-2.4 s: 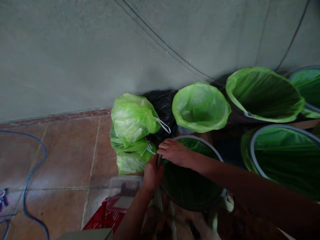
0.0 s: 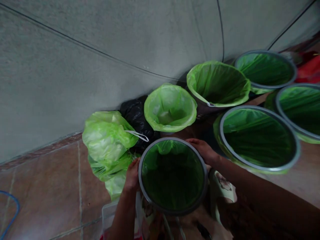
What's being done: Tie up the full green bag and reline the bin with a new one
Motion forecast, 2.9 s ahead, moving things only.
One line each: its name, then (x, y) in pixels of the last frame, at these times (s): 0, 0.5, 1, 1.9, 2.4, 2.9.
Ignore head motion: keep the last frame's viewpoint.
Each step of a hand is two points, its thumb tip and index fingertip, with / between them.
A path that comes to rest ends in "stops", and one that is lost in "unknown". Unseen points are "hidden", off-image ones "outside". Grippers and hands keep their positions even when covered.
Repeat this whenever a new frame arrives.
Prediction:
right hand: (185, 144)/(186, 144) (199, 157)/(196, 157) (202, 166)/(198, 166) (207, 214)/(201, 209) (199, 206)/(195, 200) (195, 161)/(196, 146)

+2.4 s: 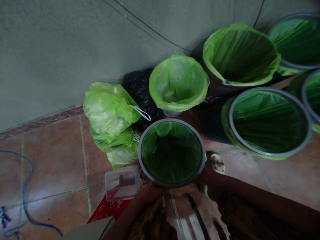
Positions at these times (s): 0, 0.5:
left hand: (171, 187)/(171, 178) (137, 150)/(132, 143)
right hand: (192, 179)/(189, 174) (196, 141)/(199, 127)

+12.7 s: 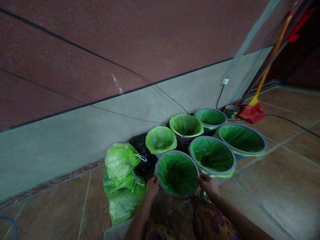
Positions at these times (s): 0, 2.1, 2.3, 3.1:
grey-rimmed bin with green liner: (177, 175) (181, 180) stops
right hand: (197, 177)/(197, 175) (208, 197)/(206, 196) unknown

